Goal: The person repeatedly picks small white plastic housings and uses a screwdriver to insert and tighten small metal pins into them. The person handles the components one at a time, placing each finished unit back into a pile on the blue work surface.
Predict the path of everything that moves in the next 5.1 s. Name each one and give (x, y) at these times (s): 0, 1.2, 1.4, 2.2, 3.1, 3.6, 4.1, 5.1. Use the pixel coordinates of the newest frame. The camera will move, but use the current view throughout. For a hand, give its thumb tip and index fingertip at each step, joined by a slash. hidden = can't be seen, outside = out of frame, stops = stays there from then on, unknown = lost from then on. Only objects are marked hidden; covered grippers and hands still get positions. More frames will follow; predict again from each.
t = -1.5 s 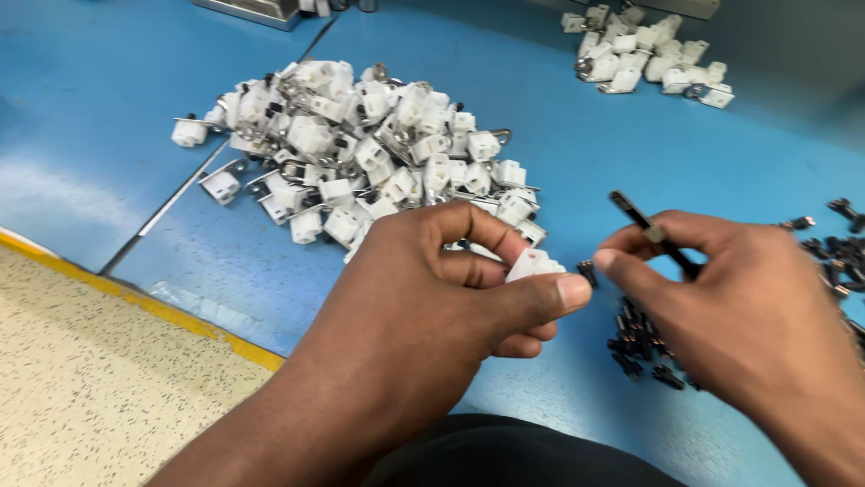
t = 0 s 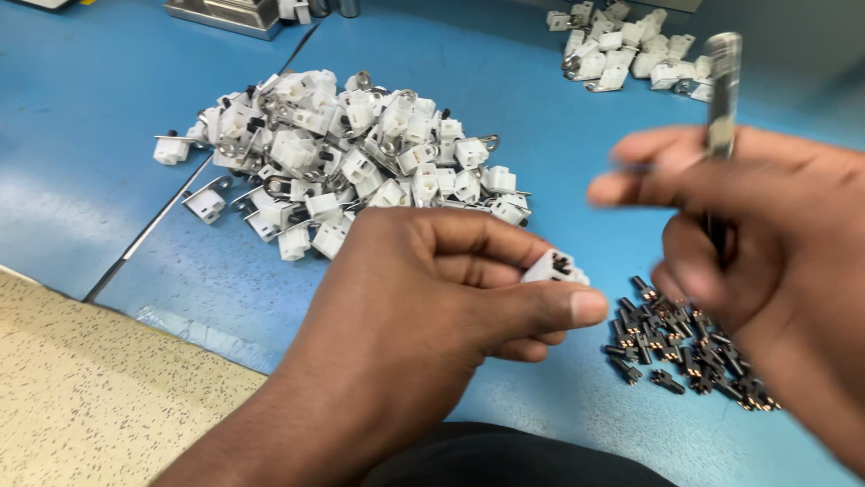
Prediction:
metal tweezers: (719, 142) (644, 53) (651, 45) (714, 368) (686, 354) (792, 359) (852, 254) (787, 276)
white plastic housing: (554, 271) (307, 61) (281, 70) hidden hidden hidden hidden hidden
white plastic housing: hidden (607, 71) (618, 69) (498, 332) (585, 388) (472, 408) (597, 345) (659, 317)
black pin with copper contacts: hidden hidden hidden hidden hidden (731, 357) (689, 306) hidden
left hand: (587, 298)/(549, 279) (341, 77)/(294, 64) (340, 58)/(292, 37) (555, 346)/(517, 332) (583, 409)/(601, 371) (477, 483)/(493, 426) (663, 390)/(629, 359) (716, 362)/(659, 349)
right hand: (667, 159)/(629, 165) (604, 86)/(649, 66) (610, 85)/(643, 73) (732, 411)/(733, 382) (715, 416)/(717, 406) (720, 377)/(732, 350) (746, 296)/(723, 297) (824, 176)/(740, 151)

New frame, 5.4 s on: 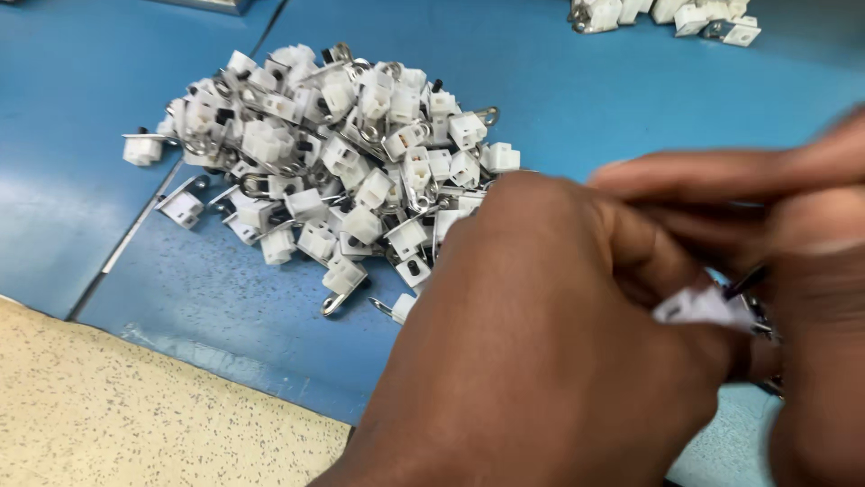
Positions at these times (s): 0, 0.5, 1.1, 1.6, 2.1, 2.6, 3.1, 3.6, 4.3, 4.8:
metal tweezers: (747, 281) (634, 0) (697, 282) (651, 238) (780, 257) (733, 184) (688, 8) (684, 15) (697, 252) (814, 326)
white plastic housing: (703, 308) (284, 88) hidden hidden hidden hidden hidden hidden hidden hidden
white plastic housing: hidden (600, 9) (544, 370) (639, 431) (572, 302) (576, 298) (383, 136) hidden hidden hidden
white plastic housing: hidden hidden hidden hidden hidden hidden hidden outside (541, 353) (606, 348)
black pin with copper contacts: hidden hidden hidden hidden hidden hidden hidden hidden (655, 277) (623, 306)
left hand: (730, 346)/(675, 346) (344, 103)/(286, 36) (567, 428)/(550, 407) (625, 450)/(641, 414) (613, 353)/(612, 344) (631, 343)/(603, 343) (420, 156)/(412, 131) (441, 113)/(415, 7) (588, 386)/(562, 389) (679, 384)/(655, 369)
right hand: (763, 135)/(659, 139) (587, 21)/(621, 20) (632, 326)/(636, 300) (634, 265)/(638, 250) (680, 273)/(651, 265) (815, 107)/(768, 95) (654, 43)/(646, 33) (606, 7)/(601, 38) (657, 292)/(657, 270) (654, 332)/(656, 305)

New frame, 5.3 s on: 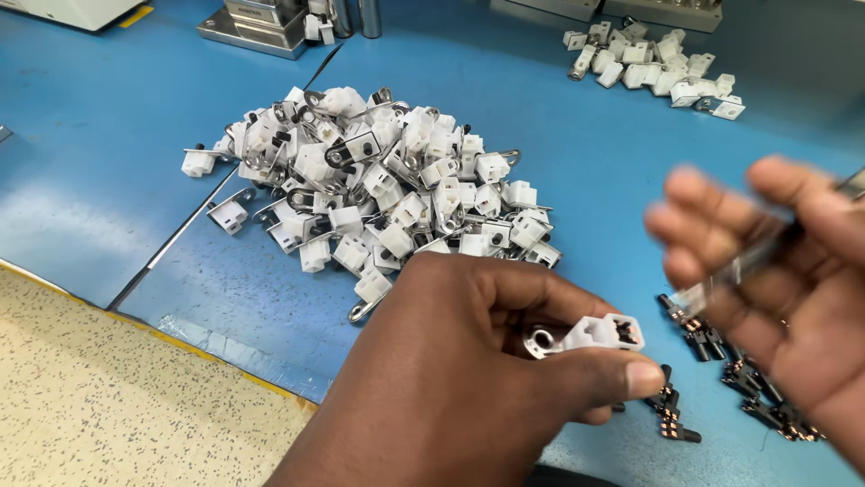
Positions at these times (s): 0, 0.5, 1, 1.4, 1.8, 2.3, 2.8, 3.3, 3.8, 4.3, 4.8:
metal tweezers: (770, 246) (725, 263) (691, 136) (677, 84) (623, 339) (698, 241) (685, 263) (673, 260) (699, 239) (735, 189) (693, 105)
white plastic housing: (603, 335) (585, 321) (318, 80) hidden hidden hidden hidden hidden hidden hidden hidden
white plastic housing: hidden hidden (611, 74) (611, 143) (518, 405) (554, 326) (562, 327) (564, 338) (588, 327) (519, 244) hidden
black pin with copper contacts: hidden hidden hidden hidden (598, 359) (590, 313) (592, 315) (594, 317) (598, 320) hidden hidden
left hand: (639, 386)/(605, 372) (626, 354)/(599, 332) (352, 95)/(332, 54) (511, 208)/(491, 130) (542, 432)/(542, 392) (587, 366)/(573, 330) (602, 346)/(578, 342) (594, 368)/(596, 345) (622, 363)/(596, 355) (516, 267)/(511, 244) (428, 182)/(411, 121)
right hand: (802, 179)/(754, 170) (675, 225)/(653, 214) (626, 80)/(626, 72) (616, 146)/(612, 172) (602, 365)/(596, 324) (640, 283)/(623, 300) (628, 312)/(634, 285) (632, 344)/(640, 315) (721, 183)/(701, 167) (709, 125)/(707, 108) (631, 142)/(639, 147)

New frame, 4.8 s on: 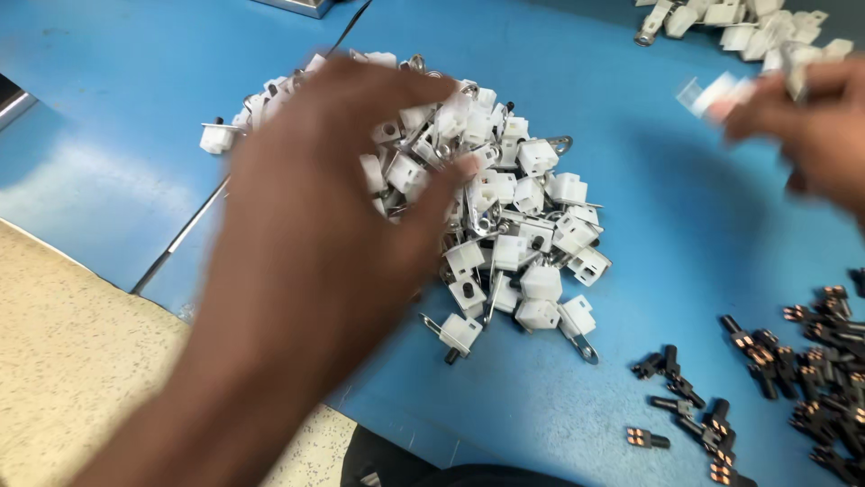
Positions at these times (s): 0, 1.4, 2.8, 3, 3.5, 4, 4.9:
metal tweezers: (793, 78) outside hidden hidden (725, 339) (785, 251) (809, 205)
white plastic housing: (716, 97) (629, 328) hidden hidden hidden hidden hidden
white plastic housing: hidden hidden hidden (785, 48) (542, 367) (580, 374) (642, 321)
black pin with copper contacts: hidden hidden hidden hidden hidden (682, 280) (655, 311)
left hand: (466, 180)/(449, 105) (673, 377)/(624, 343) (477, 147)/(443, 53) (627, 202)/(580, 176) (583, 395)/(564, 377) (635, 412)/(596, 383) (680, 377)/(643, 357)
right hand: (705, 122)/(713, 128) (799, 256)/(780, 226) unknown

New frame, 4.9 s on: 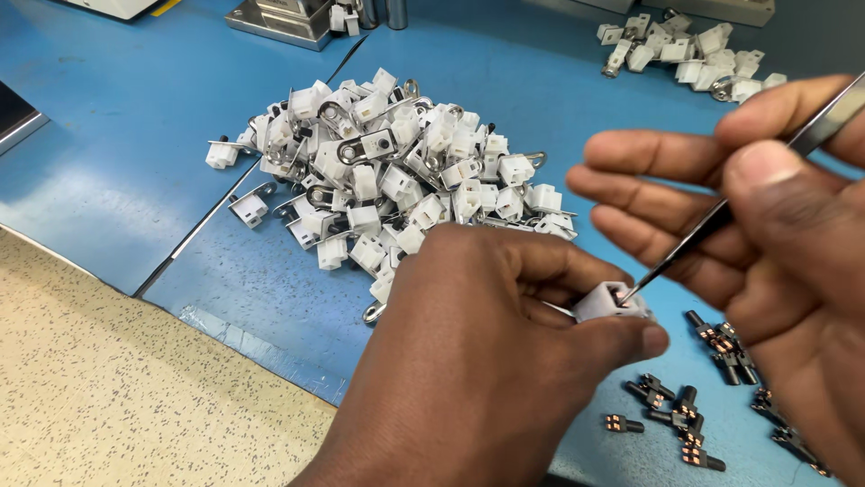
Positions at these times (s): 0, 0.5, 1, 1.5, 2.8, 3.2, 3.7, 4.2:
metal tweezers: (737, 200) (719, 289) (707, 346) (699, 387) (730, 258) (727, 233) (747, 244) (726, 258)
white plastic housing: (608, 304) (476, 164) hidden hidden hidden hidden hidden hidden
white plastic housing: (773, 113) (773, 113) (736, 135) (475, 419) (591, 340) (602, 308) (623, 300) (613, 319)
black pin with copper contacts: (623, 423) (623, 423) (623, 423) (623, 423) (617, 333) (631, 312) (652, 307) hidden
left hand: (640, 348)/(611, 338) (496, 199)/(486, 162) (533, 185)/(497, 136) (533, 447)/(526, 413) (636, 383)/(610, 365) (644, 350)/(623, 342) (659, 341)/(642, 338) (636, 370)/(611, 354)
right hand: (784, 160)/(757, 146) (763, 104)/(765, 105) (711, 155)/(715, 149) (657, 413)/(644, 377) (762, 207)/(726, 187) (766, 146)/(699, 148) (813, 178)/(765, 165) (715, 69)/(660, 89)

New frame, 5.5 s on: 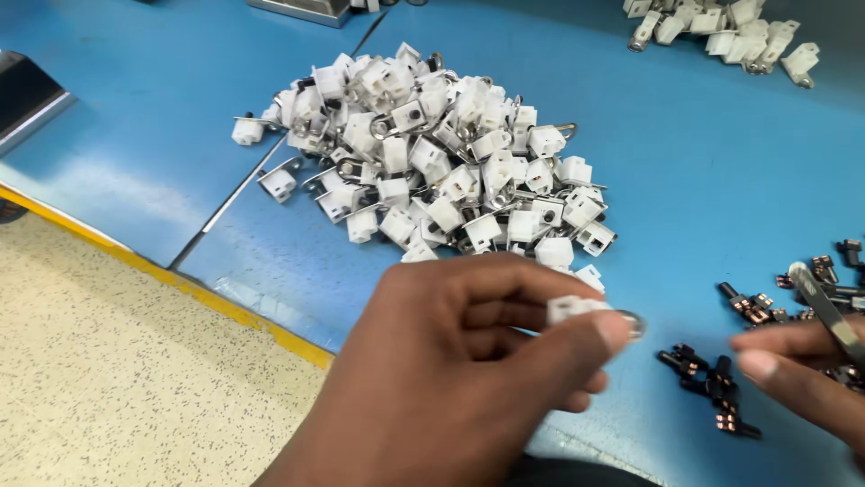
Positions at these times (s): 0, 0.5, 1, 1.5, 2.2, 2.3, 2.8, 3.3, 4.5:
metal tweezers: (831, 318) (772, 416) (782, 381) (799, 326) (800, 252) (799, 266) (798, 232) hidden (812, 244)
white plastic housing: (578, 313) (597, 315) (666, 339) (650, 342) (657, 342) (666, 343) (697, 272) (397, 40) hidden
black pin with copper contacts: (737, 426) (744, 431) hidden (787, 313) (701, 319) (706, 310) hidden hidden hidden
left hand: (618, 325)/(607, 332) (638, 326)/(606, 340) (712, 385)/(679, 375) (700, 383)/(674, 373) (707, 383)/(662, 378) (710, 383)/(668, 371) (701, 295)/(679, 289) (432, 84)/(407, 22) (668, 377)/(638, 348)
right hand: (741, 362)/(744, 345) (723, 436)/(732, 394) (765, 354)/(769, 321) (731, 337)/(719, 313) (818, 186)/(789, 173) (838, 163)/(811, 146) (749, 146)/(734, 136) (723, 97)/(741, 76) (708, 295)/(707, 274)

